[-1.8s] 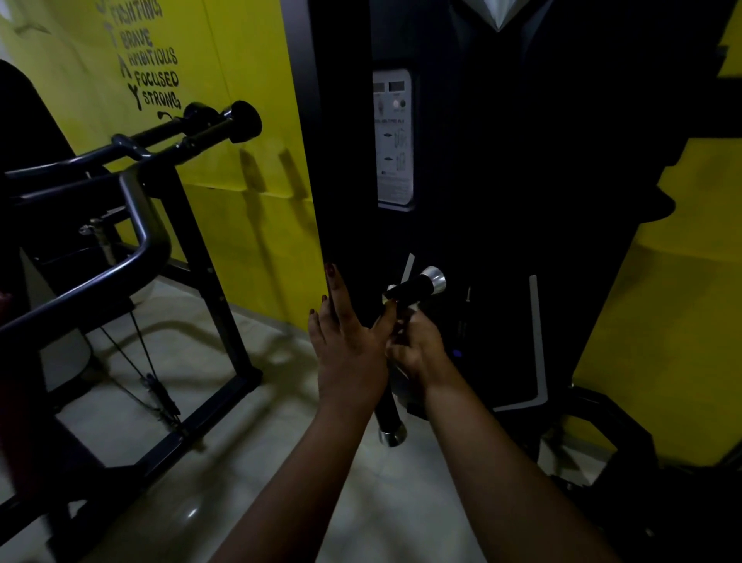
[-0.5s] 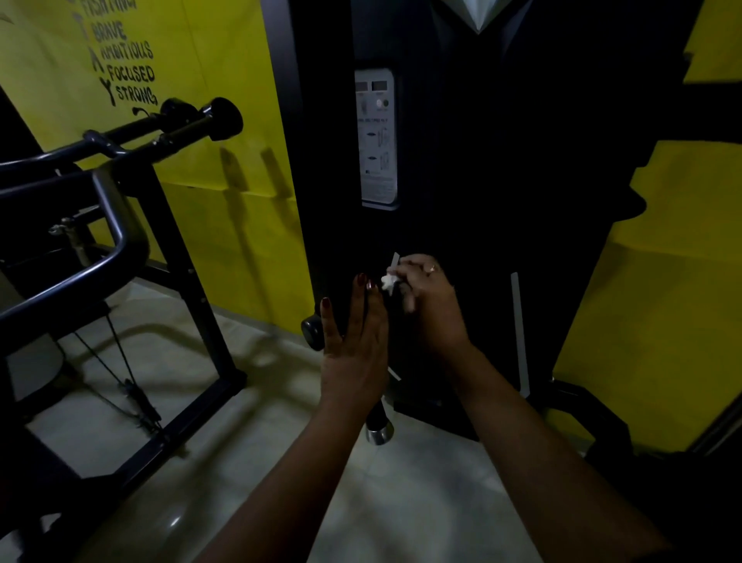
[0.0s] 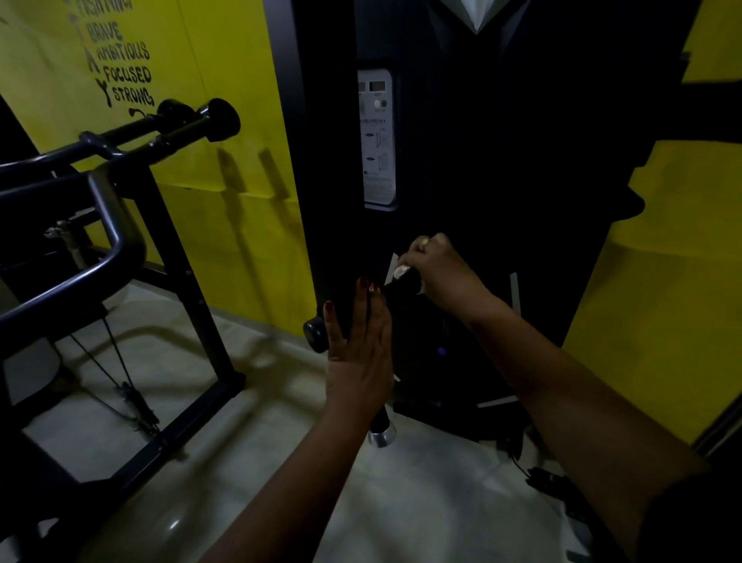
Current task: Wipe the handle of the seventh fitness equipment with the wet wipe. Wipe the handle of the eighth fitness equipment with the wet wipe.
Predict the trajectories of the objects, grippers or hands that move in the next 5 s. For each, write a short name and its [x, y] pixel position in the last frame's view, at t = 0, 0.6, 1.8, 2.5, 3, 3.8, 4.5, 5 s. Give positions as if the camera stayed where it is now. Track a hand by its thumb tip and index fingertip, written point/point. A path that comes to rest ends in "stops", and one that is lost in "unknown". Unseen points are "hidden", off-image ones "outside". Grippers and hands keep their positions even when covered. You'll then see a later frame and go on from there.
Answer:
white wet wipe: [401, 272] [411, 266] [412, 271] [417, 269] [418, 264] [494, 359] outside hidden
left hand: [381, 349]/[368, 292] [393, 296]/[396, 264] [388, 313]/[387, 307] [387, 332]/[388, 310] [382, 326]/[383, 300] [471, 345]/[473, 346] outside unknown
right hand: [417, 272]/[398, 257] [422, 269]/[413, 269] [424, 267]/[403, 272] [433, 273]/[414, 260] [427, 278]/[413, 263] [503, 362]/[487, 351] outside unknown

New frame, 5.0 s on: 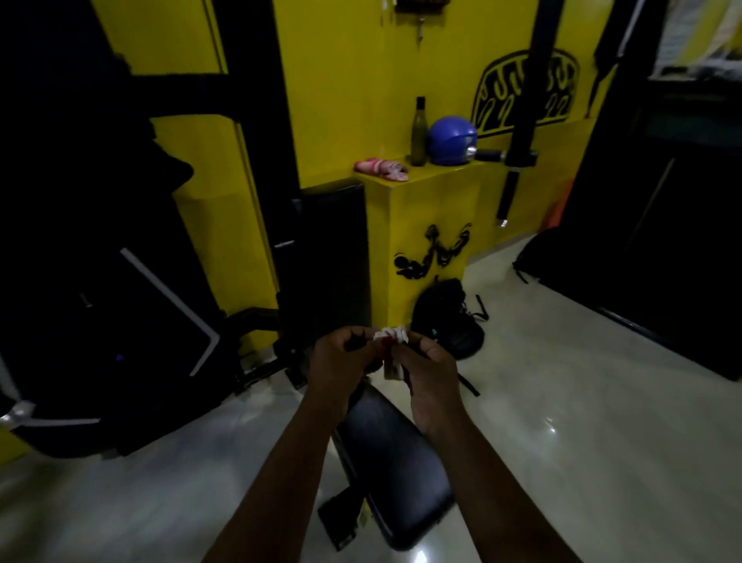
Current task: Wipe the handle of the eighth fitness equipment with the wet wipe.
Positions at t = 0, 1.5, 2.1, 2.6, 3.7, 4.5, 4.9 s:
white wet wipe: [392, 341] [511, 183] [486, 145] [484, 152] [498, 148] [486, 148] [494, 152]
left hand: [386, 337]/[385, 342] [505, 172]/[503, 174] [475, 152]/[478, 148] [475, 152]/[478, 147] [469, 152]/[478, 147] stops
right hand: [391, 345]/[388, 331] [510, 177]/[508, 177] [488, 156]/[488, 147] [484, 168]/[489, 151] [497, 154]/[494, 154] [491, 161]/[494, 162] [498, 165]/[501, 165]

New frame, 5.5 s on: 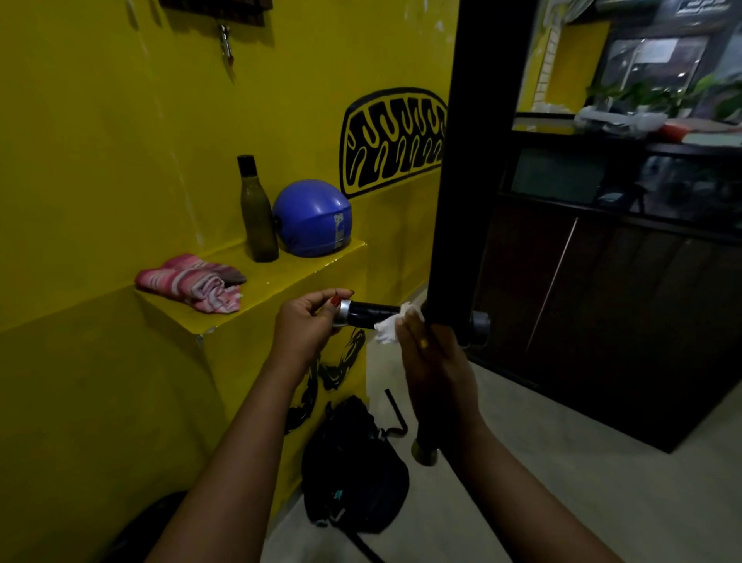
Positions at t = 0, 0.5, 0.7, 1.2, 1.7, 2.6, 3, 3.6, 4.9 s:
white wet wipe: [394, 324] [394, 310] [391, 309] [383, 307] [374, 305] [328, 286] [321, 309] hidden [339, 291]
left hand: [335, 301]/[350, 294] [334, 300]/[350, 293] [334, 301]/[349, 295] [332, 301]/[346, 289] [335, 303]/[345, 288] [295, 284]/[335, 300] [278, 292]/[321, 310] [264, 291]/[314, 307] [315, 329]/[338, 306]
right hand: [424, 335]/[412, 322] [395, 319]/[398, 314] [372, 308]/[379, 299] [365, 300]/[372, 298] [387, 321]/[380, 307] [341, 292]/[348, 293] [324, 312]/[331, 304] [317, 331]/[320, 323] [346, 320]/[337, 300]

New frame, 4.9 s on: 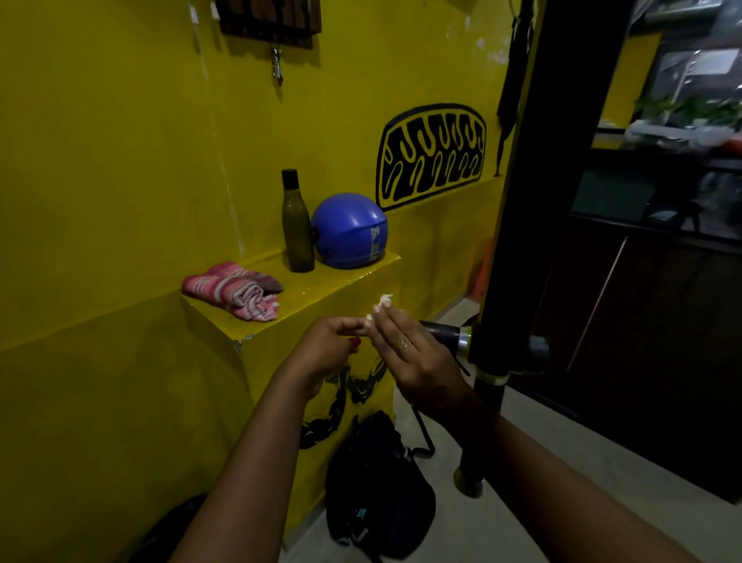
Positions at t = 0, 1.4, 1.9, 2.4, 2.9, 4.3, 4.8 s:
white wet wipe: [381, 305] [488, 385] [498, 385] [496, 389] [482, 371] [493, 392] [492, 398]
left hand: [354, 343]/[379, 321] [476, 358]/[478, 313] [478, 365]/[471, 311] [476, 364]/[468, 310] [438, 356]/[464, 310] [480, 351]/[471, 309] [483, 363]/[470, 310]
right hand: [387, 335]/[378, 315] [484, 406]/[491, 384] [508, 390]/[497, 380] [489, 409]/[497, 394] [464, 386]/[463, 365] [485, 408]/[490, 404] [488, 410]/[489, 402]

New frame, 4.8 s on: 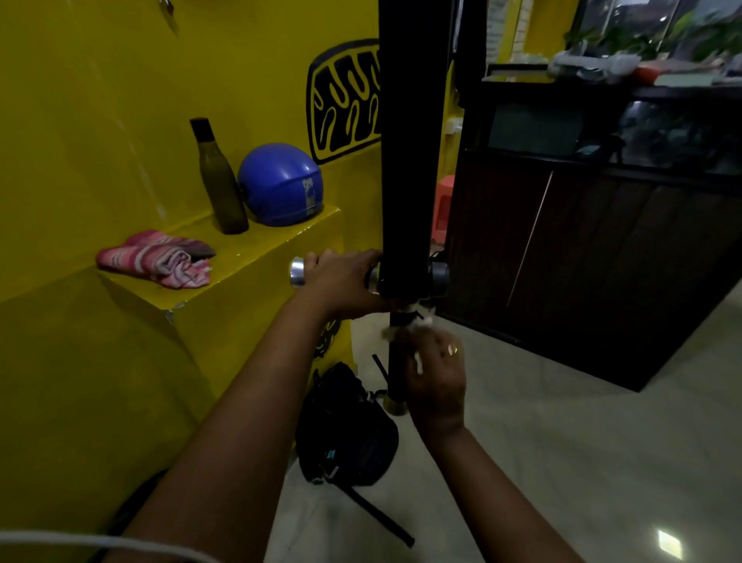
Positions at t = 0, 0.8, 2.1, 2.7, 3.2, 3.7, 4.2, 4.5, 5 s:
white wet wipe: [410, 325] [382, 339] hidden [392, 328] [414, 361] [412, 366] [418, 326] [384, 367] [418, 333]
left hand: [402, 295]/[390, 247] [401, 300]/[389, 247] [400, 301]/[386, 251] [401, 301]/[385, 249] [405, 319]/[383, 254] stops
right hand: [407, 337]/[407, 329] [396, 337]/[387, 326] [380, 347]/[376, 340] [400, 345]/[394, 336] [400, 382]/[398, 370] [419, 361]/[418, 349] [406, 336]/[400, 320] [396, 353]/[382, 349] [414, 338]/[412, 328]

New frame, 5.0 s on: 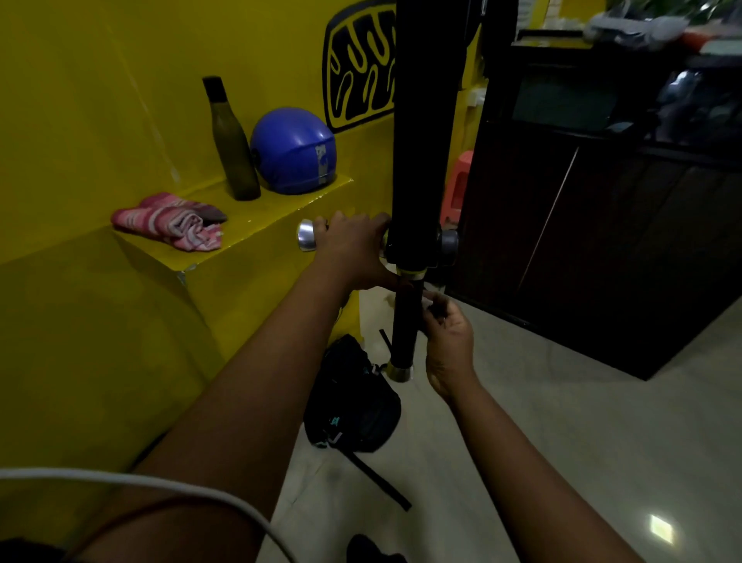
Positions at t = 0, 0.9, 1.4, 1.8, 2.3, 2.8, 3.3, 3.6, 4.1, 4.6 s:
white wet wipe: [424, 302] hidden hidden [407, 315] [422, 351] [417, 334] [396, 340] [382, 343] [409, 364] [396, 335]
left hand: [411, 284]/[392, 220] [412, 285]/[393, 220] [411, 279]/[392, 217] [412, 283]/[384, 204] [419, 301]/[397, 291] [418, 317]/[392, 312] [416, 320]/[392, 312] [415, 320]/[393, 313] [415, 320]/[394, 314] [420, 315]/[396, 308]
right hand: [420, 306]/[419, 297] [369, 349]/[376, 344] [378, 320]/[384, 308] [407, 342]/[391, 329] [401, 369]/[402, 359] [422, 336]/[422, 336] [410, 344]/[399, 333] [400, 330]/[391, 321] [409, 375]/[411, 371] [370, 382]/[377, 343]

